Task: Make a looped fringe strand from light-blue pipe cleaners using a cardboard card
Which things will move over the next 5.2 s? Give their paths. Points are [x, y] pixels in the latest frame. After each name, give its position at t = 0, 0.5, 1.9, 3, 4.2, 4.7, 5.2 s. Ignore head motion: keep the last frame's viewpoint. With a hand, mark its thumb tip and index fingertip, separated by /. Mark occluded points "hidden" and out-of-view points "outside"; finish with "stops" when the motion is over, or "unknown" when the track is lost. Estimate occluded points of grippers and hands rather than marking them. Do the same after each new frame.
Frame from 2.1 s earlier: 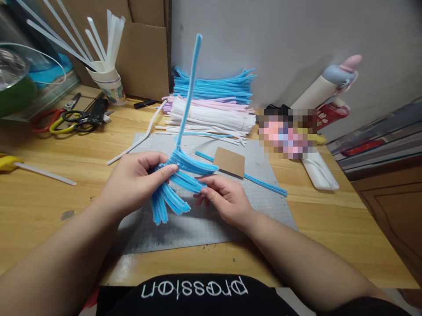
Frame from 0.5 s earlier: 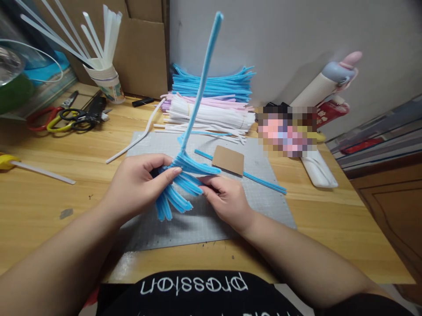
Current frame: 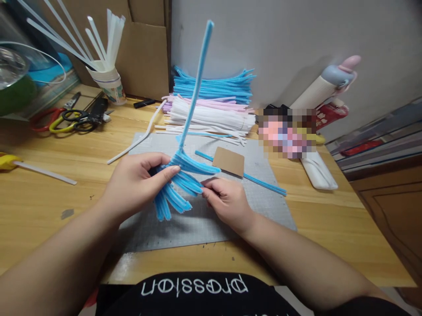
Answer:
light-blue looped pipe cleaner fringe: [176, 181] [183, 193] [189, 205] [186, 204] [186, 200] stops
left hand: [178, 169]/[176, 175] [186, 185]/[182, 187] [175, 205]/[157, 168] [182, 211]/[196, 207] [182, 205]/[197, 207] [183, 204]/[195, 198] [183, 205]/[202, 198]
right hand: [201, 189]/[199, 195] [196, 197]/[196, 182] [197, 197]/[191, 192] [206, 231]/[202, 224] [201, 214]/[203, 209] [198, 195]/[199, 200] [206, 198]/[200, 186]

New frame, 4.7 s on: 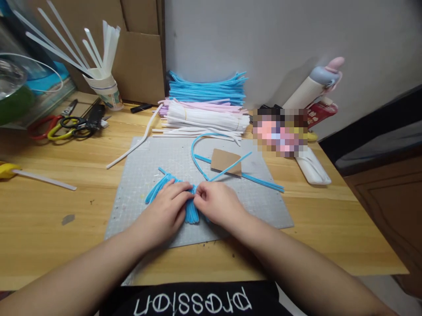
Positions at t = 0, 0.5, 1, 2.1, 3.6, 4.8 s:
left hand: [183, 205]/[195, 199] [183, 205]/[201, 198] [183, 206]/[199, 196] [185, 205]/[198, 190] [184, 205]/[199, 199] [185, 204]/[203, 198]
right hand: [197, 195]/[199, 200] [205, 198]/[199, 186] [207, 200]/[204, 198] [209, 203]/[212, 202] [209, 206]/[209, 208] [213, 199]/[207, 200]

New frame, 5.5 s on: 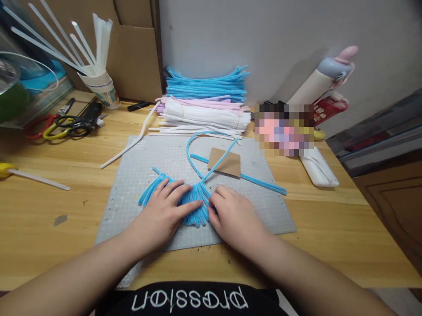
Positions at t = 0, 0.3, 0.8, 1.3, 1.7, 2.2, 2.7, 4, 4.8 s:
left hand: [181, 209]/[201, 205] [180, 208]/[200, 201] [179, 210]/[203, 201] [178, 210]/[205, 199] [198, 211]/[209, 200] [202, 187]/[200, 183] [200, 194]/[199, 196] [202, 194]/[201, 197] [193, 183]/[191, 189]
right hand: [210, 207]/[212, 208] [210, 211]/[209, 213] [212, 196]/[201, 190] [213, 195]/[204, 195] [212, 186]/[206, 183] [209, 185]/[207, 186] [212, 192]/[206, 194] [206, 190]/[207, 195] [206, 193]/[199, 191]

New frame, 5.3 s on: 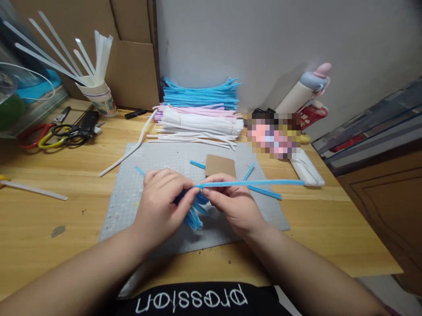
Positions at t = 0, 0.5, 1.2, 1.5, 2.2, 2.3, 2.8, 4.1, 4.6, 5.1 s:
light-blue looped pipe cleaner fringe: [186, 204] [186, 204] [189, 211] [193, 225] [178, 210] [174, 206] [173, 201] [183, 206] [177, 199] [177, 196]
left hand: [196, 188]/[193, 193] [196, 189]/[194, 196] [200, 193]/[199, 200] [207, 211]/[209, 218] [195, 197]/[194, 203] [193, 194]/[189, 200] [185, 188]/[184, 193] [191, 182]/[190, 186] [174, 170]/[179, 166] [153, 208]/[163, 187]
right hand: [202, 190]/[203, 188] [203, 192]/[204, 193] [204, 196]/[204, 198] [212, 214]/[216, 222] [206, 199]/[206, 203] [203, 194]/[204, 201] [194, 191]/[197, 192] [189, 204]/[187, 201] [201, 220]/[190, 206] [203, 219]/[192, 204]

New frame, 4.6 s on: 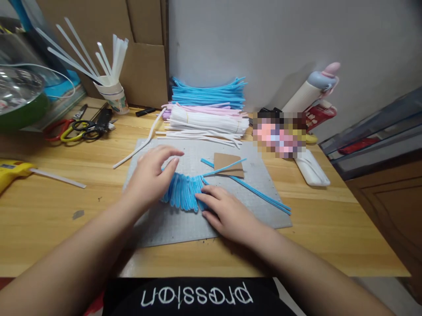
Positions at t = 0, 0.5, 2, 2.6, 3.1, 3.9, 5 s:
light-blue looped pipe cleaner fringe: [183, 190] [183, 188] [184, 193] [184, 194] [184, 195] [185, 195] [187, 200]
left hand: [181, 163]/[186, 160] [161, 197]/[170, 179] [184, 226]/[198, 203] [184, 228]/[199, 202] [187, 220]/[196, 206] [195, 229]/[210, 195] [201, 182]/[197, 181]
right hand: [205, 211]/[195, 197] [207, 210]/[197, 196] [206, 212]/[196, 202] [206, 212]/[197, 207] [210, 210]/[196, 201] [219, 198]/[213, 198] [213, 194]/[211, 188]

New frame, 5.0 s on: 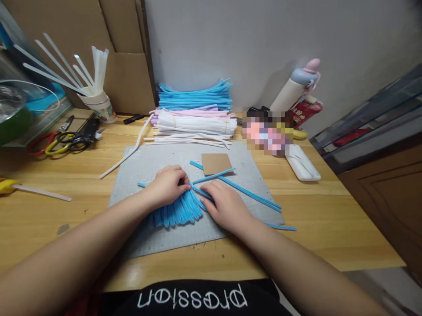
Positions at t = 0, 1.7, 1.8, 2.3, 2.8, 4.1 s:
light-blue looped pipe cleaner fringe: [175, 206] [165, 207] [164, 209] [150, 195] [137, 194] [137, 194]
brown cardboard card: [218, 164] [314, 164] [264, 178] [239, 163] stops
light-blue pipe cleaner: [235, 185] [235, 185] [235, 185] [230, 181] [231, 158] [239, 171]
left hand: [191, 186]/[187, 185] [185, 180]/[181, 188] [183, 182]/[181, 188] [163, 170]/[163, 172] [234, 211]/[234, 198] [237, 174]/[237, 179]
right hand: [203, 199]/[201, 192] [326, 143]/[315, 152] [266, 160]/[265, 162] [213, 175]/[215, 173] [230, 153]/[226, 153] [242, 171]/[239, 173]

